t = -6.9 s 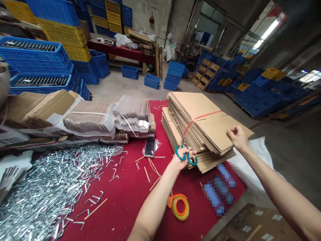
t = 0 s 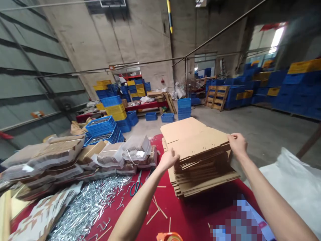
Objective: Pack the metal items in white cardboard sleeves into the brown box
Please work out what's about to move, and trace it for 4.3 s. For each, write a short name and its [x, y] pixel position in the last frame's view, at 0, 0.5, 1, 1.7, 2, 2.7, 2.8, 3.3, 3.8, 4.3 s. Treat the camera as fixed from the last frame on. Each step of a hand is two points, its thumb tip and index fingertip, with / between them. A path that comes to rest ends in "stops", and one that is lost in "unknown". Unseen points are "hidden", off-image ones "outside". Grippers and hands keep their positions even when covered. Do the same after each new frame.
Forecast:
brown cardboard box: [196, 137] [122, 171] outside outside outside outside outside outside outside outside
orange tape dispenser: [170, 237] [170, 237] [170, 237] [170, 237] [170, 237] [170, 237] [170, 237] [170, 237] outside outside
left hand: [177, 155]/[174, 151] [78, 201]/[88, 188] outside outside outside outside outside outside outside outside
right hand: [228, 135]/[230, 135] [202, 181]/[203, 180] outside/[89, 233] outside outside outside outside outside outside/[178, 234] outside

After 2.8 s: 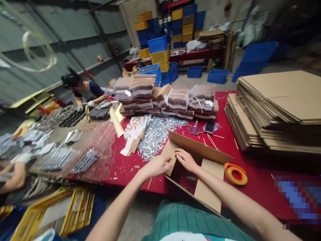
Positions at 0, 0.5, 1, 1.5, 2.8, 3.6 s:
brown cardboard box: [196, 171] [187, 167] [189, 168] [192, 170] [188, 167] [187, 169]
orange tape dispenser: [235, 174] [235, 174] [231, 170] [239, 172] [171, 154] [173, 151]
left hand: [173, 167]/[174, 164] [165, 143]/[162, 138] [172, 146]/[167, 143] [170, 147]/[167, 143] [163, 151]/[164, 153] [171, 141]/[171, 143]
right hand: [175, 154]/[171, 155] [196, 162]/[199, 153] [238, 169]/[239, 162] [245, 176]/[247, 162] [175, 160]/[171, 147] [177, 159]/[172, 148]

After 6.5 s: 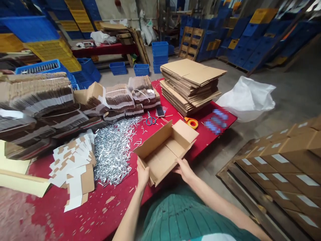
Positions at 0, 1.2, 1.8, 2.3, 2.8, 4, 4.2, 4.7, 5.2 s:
brown cardboard box: [166, 151] [163, 174] [152, 168] stops
pile of flat white cardboard sleeves: [74, 166] [74, 166] [74, 170] [77, 168] [79, 165] [79, 185] stops
white cardboard sleeve: hidden hidden hidden hidden hidden [82, 221] [68, 233] [100, 237] [112, 239]
left hand: [148, 167]/[140, 158] outside [72, 210]/[64, 203] unknown
right hand: [178, 162]/[177, 162] [138, 193]/[147, 195] [126, 181]/[135, 180] [83, 148]/[89, 149] [77, 138]/[84, 139] outside/[53, 225] outside/[40, 236] outside outside

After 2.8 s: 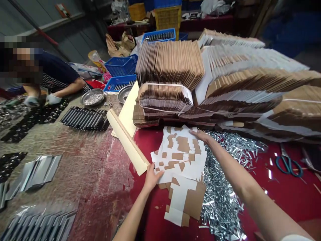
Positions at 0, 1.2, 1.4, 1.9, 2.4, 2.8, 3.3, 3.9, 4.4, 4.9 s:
pile of flat white cardboard sleeves: [181, 161] [193, 203] stops
metal hinge in clear bag: outside outside outside outside outside outside outside outside outside [148, 240]
left hand: [163, 169]/[159, 163] outside outside outside outside outside outside outside outside outside
right hand: [190, 129]/[193, 131] outside outside outside outside unknown

